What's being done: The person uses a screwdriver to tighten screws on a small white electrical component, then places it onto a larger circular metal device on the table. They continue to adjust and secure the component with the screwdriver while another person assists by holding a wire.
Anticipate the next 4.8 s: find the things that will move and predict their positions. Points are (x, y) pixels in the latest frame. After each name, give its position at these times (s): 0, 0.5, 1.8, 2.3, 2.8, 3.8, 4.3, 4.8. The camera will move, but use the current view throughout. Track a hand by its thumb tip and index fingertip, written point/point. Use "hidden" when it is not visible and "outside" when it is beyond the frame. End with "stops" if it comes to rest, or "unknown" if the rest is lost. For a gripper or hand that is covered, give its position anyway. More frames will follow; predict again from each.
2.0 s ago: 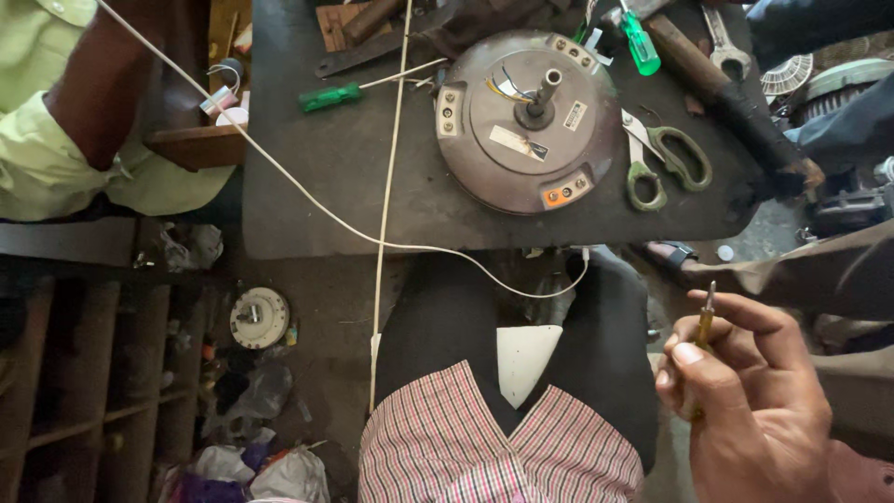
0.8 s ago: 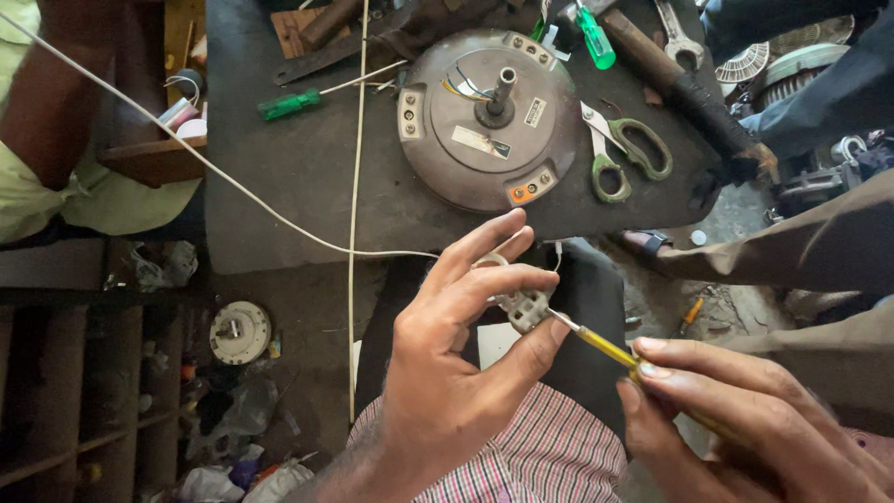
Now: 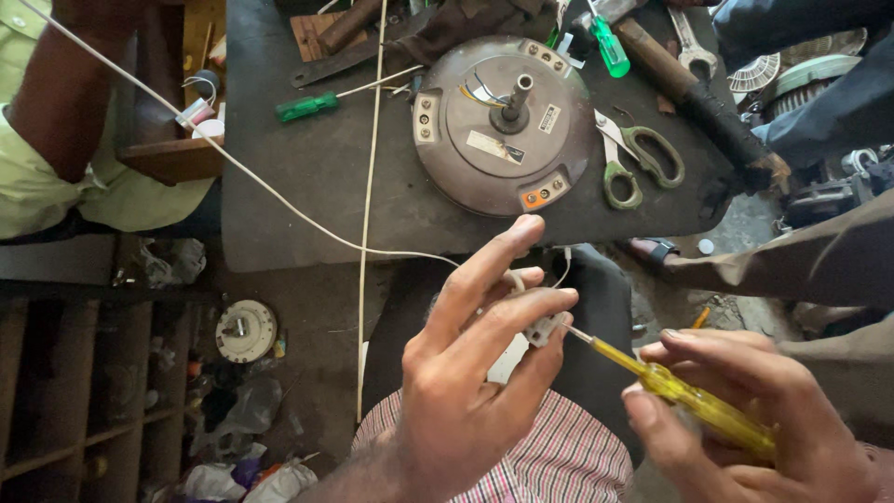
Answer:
yellow-handled screwdriver: (673, 390) (665, 382) (648, 391) (630, 385) (632, 379) (626, 378) (626, 378) (651, 327)
small white terminal connector: (539, 326) (536, 324) (539, 300) (531, 310) (535, 313) (537, 317) (534, 316) (513, 300)
left hand: (561, 331)/(563, 292) (559, 329)/(556, 292) (571, 317)/(559, 268) (562, 317)/(550, 271) (558, 319)/(544, 277) (558, 324)/(551, 283) (558, 323)/(550, 283) (544, 315)/(532, 274)
right hand: (650, 394)/(696, 341) (663, 385)/(707, 313) (629, 378)/(652, 359) (610, 394)/(625, 350) (615, 387)/(658, 311) (615, 380)/(626, 335) (610, 395)/(630, 334) (671, 345)/(658, 311)

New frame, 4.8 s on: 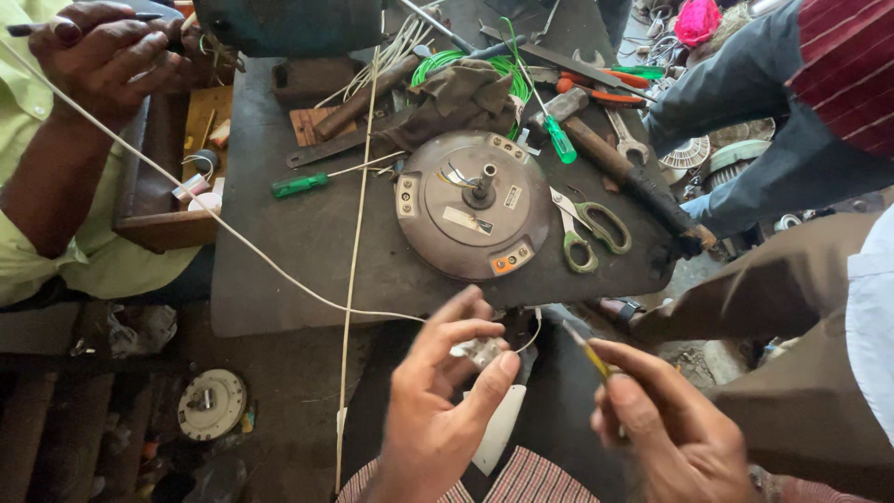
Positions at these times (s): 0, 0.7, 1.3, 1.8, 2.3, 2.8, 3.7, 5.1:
yellow-handled screwdriver: (606, 374) (597, 396) (594, 376) (591, 355) (530, 291) (512, 236) (517, 236) (582, 216)
small white terminal connector: (483, 352) (567, 381) (564, 360) (568, 349) (504, 258) (465, 195) (483, 198) (407, 238)
round metal fan motor: (472, 205) (472, 205) (472, 205) (472, 205) (472, 205) (472, 205) (472, 205) (421, 231)
left hand: (510, 365)/(498, 329) (516, 287)/(488, 231) (497, 181)/(488, 168) (488, 183)/(494, 161) (485, 286)/(485, 245) (459, 208)/(463, 171) (470, 206)/(489, 173) (395, 250)/(394, 226)
right hand: (623, 389)/(611, 359) (558, 400)/(562, 367) (567, 385)/(571, 352) (560, 360)/(558, 341) (510, 268)/(511, 267) (475, 222)/(484, 213) (488, 219)/(501, 209) (590, 218)/(579, 214)

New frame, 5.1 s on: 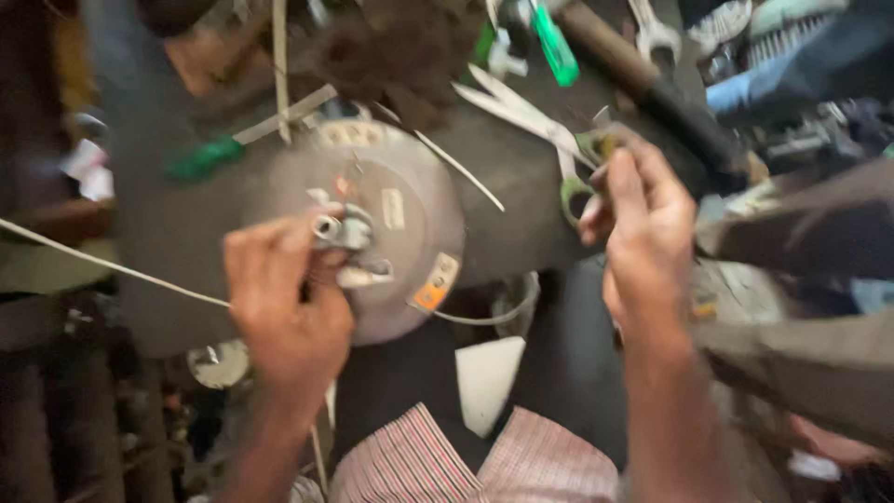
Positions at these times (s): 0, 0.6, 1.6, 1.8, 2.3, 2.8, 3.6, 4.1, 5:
yellow-handled screwdriver: (609, 151) (421, 36) (465, 108) (439, 120) (475, 105) (439, 277) (420, 277) (417, 270) (428, 263)
small white terminal connector: (349, 231) (349, 239) (353, 241) (335, 253) (320, 272) (328, 243) (339, 254) (342, 256) (346, 250)
round metal fan motor: (360, 231) (346, 224) (330, 258) (321, 279) (319, 295) (331, 263) (346, 265) stops
brown cloth rag: (391, 63) (368, 6) (301, 14) stops
left hand: (336, 248)/(325, 219) (339, 248)/(329, 217) (340, 265)/(321, 222) (332, 275)/(302, 225) (325, 292)/(291, 261) (314, 273)/(293, 249) (318, 276)/(304, 253) (319, 277)/(302, 245) (322, 276)/(315, 241)
right hand: (621, 154)/(604, 145) (424, 103)/outside (437, 110)/(451, 98) (417, 121)/(438, 118) (437, 112)/(456, 90) (362, 269)/(371, 242) (350, 276)/(368, 220) (353, 269)/(382, 229) (368, 263)/(376, 219)

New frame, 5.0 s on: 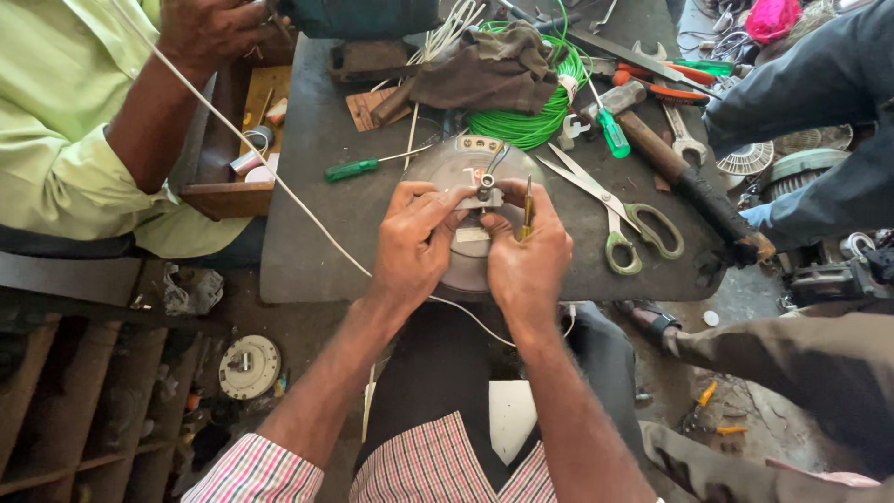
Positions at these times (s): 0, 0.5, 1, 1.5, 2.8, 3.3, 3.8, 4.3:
yellow-handled screwdriver: (527, 221) (514, 228) (513, 230) (528, 259) (519, 261) (524, 260) (523, 255) (516, 252)
left hand: (461, 212)/(470, 183) (469, 225)/(467, 190) (465, 219)/(464, 188) (489, 225)/(471, 170) (486, 219)/(473, 176) stops
right hand: (486, 215)/(503, 185) (490, 208)/(500, 205) (484, 215)/(498, 215) (517, 254)/(525, 225) (519, 237)/(507, 242) (510, 239)/(507, 233) (516, 234)/(517, 222) (519, 230)/(511, 223)

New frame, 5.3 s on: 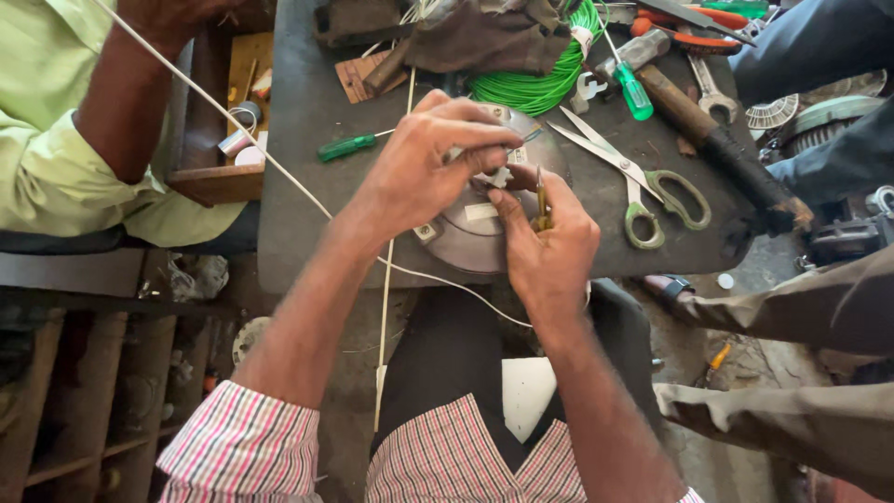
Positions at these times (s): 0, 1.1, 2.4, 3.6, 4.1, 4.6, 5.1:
yellow-handled screwdriver: (542, 210) (565, 205) (521, 217) (524, 217) (538, 226) (524, 212) (597, 232)
left hand: (501, 163)/(515, 137) (500, 191)/(497, 122) (493, 194)/(492, 130) (497, 194)/(493, 130) (496, 192)/(496, 133) (494, 189)/(494, 133) (499, 200)/(498, 134)
right hand: (497, 194)/(516, 169) (544, 219)/(564, 172) (543, 207)/(532, 210) (533, 203)/(533, 205) (531, 206)/(538, 196) (525, 199)/(518, 193) (581, 239)/(586, 207)

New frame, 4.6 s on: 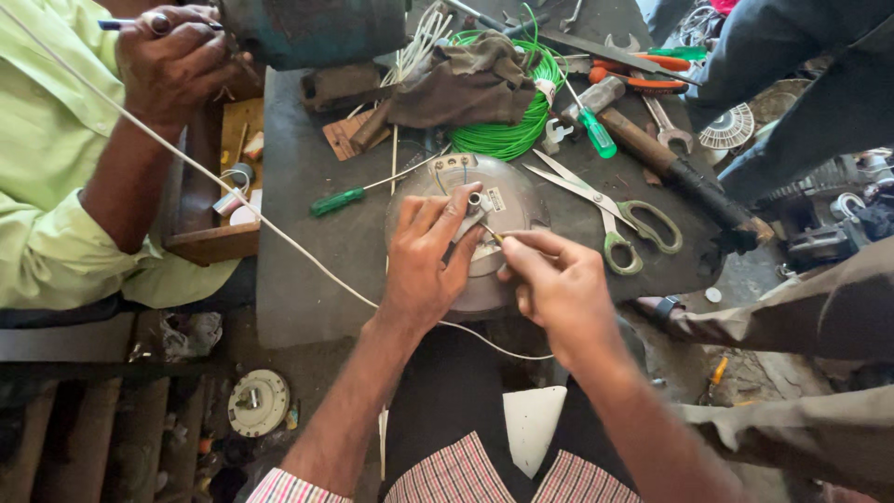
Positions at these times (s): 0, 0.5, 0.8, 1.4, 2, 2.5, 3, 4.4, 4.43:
yellow-handled screwdriver: (508, 249) (577, 261) (559, 273) (564, 261) (569, 253) (567, 256) (563, 246) (555, 249) (554, 248)
small white terminal connector: (474, 218) (474, 219) (473, 214) (458, 208) (463, 207) stops
left hand: (479, 230)/(474, 181) (484, 240)/(477, 182) (480, 232)/(480, 182) (498, 235)/(497, 217) (503, 237)/(499, 221) (491, 217)/(482, 202) (499, 239)/(494, 223) (493, 242)/(499, 219) (493, 241)/(498, 218)
right hand: (508, 237)/(501, 231) (563, 269)/(564, 239) (515, 261)/(526, 226) (506, 246)/(509, 239) (521, 239)/(519, 233) (521, 243)/(518, 236) (520, 236)/(521, 233) (513, 245)/(513, 243) (513, 245)/(513, 244)

